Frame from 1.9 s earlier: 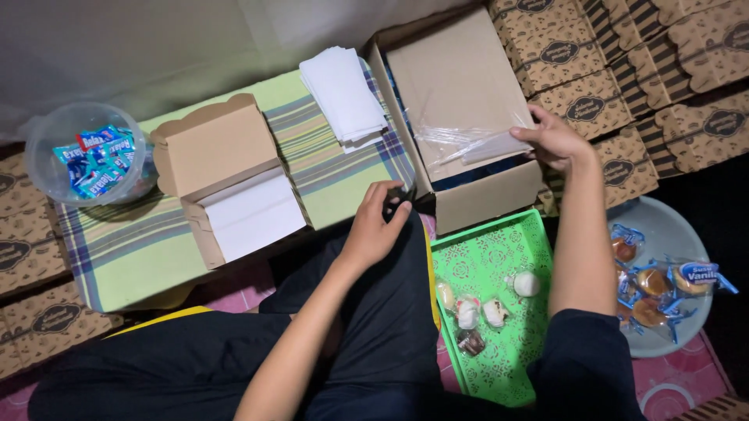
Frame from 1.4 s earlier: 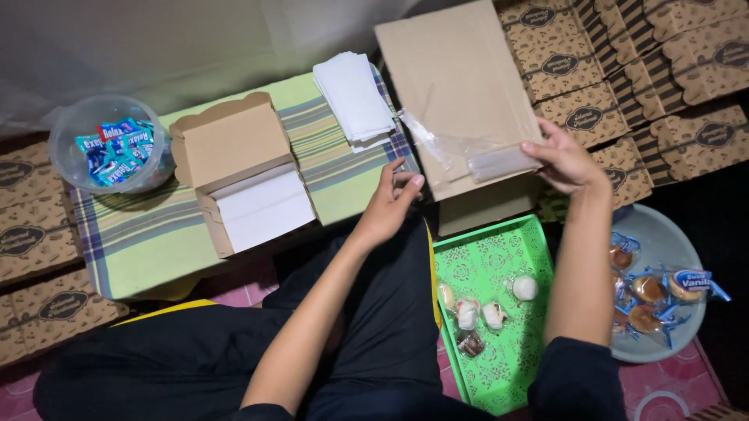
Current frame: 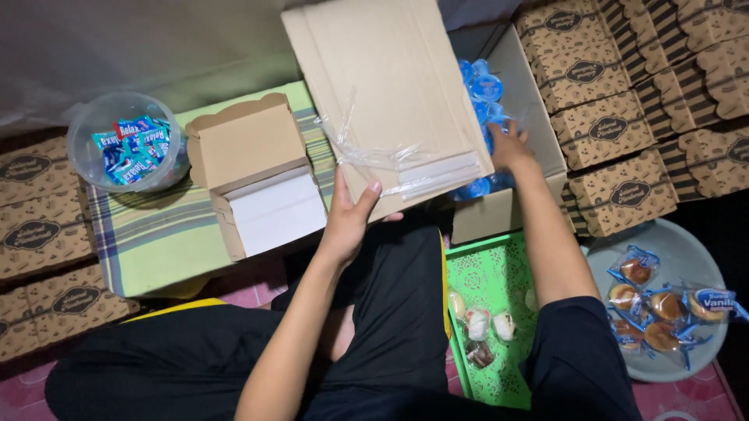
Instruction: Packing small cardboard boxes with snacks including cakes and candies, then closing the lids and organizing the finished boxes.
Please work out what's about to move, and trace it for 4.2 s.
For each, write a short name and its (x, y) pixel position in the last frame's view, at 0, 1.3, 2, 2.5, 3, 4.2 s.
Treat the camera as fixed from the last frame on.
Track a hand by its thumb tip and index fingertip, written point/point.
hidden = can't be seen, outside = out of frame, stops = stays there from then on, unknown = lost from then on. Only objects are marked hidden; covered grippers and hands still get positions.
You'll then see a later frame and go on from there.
flat cardboard sheet: (386, 99) (408, 115) (406, 116) (411, 124) (411, 121) (394, 102)
bundle of clear wrapped straws: (424, 172) (439, 190) (440, 190) (444, 191) (442, 189) (436, 176)
left hand: (374, 183)/(349, 154) (388, 194)/(364, 166) (391, 192)/(367, 165) (395, 197)/(372, 168) (392, 194)/(371, 166) (380, 184)/(361, 156)
right hand: (483, 161)/(489, 126) (483, 160)/(486, 120) (483, 162)/(496, 117) (477, 154)/(485, 112) (483, 153)/(492, 124) (467, 151)/(473, 113)

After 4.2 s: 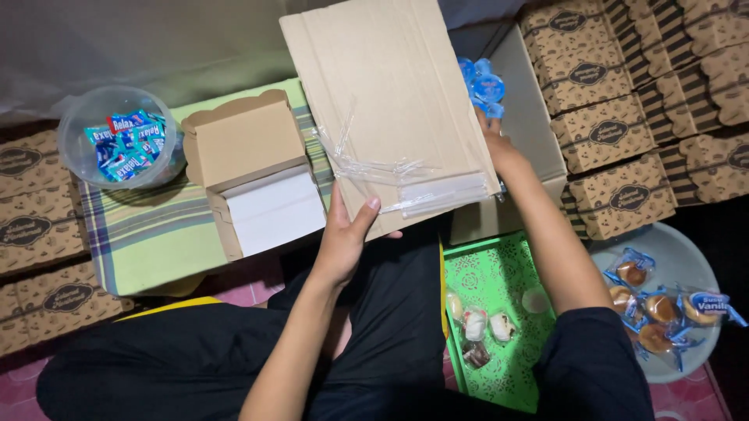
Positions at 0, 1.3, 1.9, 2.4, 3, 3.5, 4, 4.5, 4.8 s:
flat cardboard sheet: (389, 111) (419, 97) (410, 101) (483, 103) (551, 151) (689, 369) outside outside outside
bundle of clear wrapped straws: (431, 192) (430, 207) (519, 133) hidden hidden (513, 194) stops
left hand: (373, 197)/(354, 166) (391, 164)/(380, 145) (392, 172)/(371, 144) (418, 173)/(406, 158) (444, 173)/(428, 133) (366, 255)/(375, 227) (362, 254)/(372, 225) (378, 242)/(383, 214) (409, 223)/(412, 193)
right hand: (463, 154)/(470, 116) (418, 203)/(409, 188) (512, 145)/(536, 121) (543, 137)/(551, 117) (591, 192)/(600, 169) (680, 366)/(692, 355) outside unknown

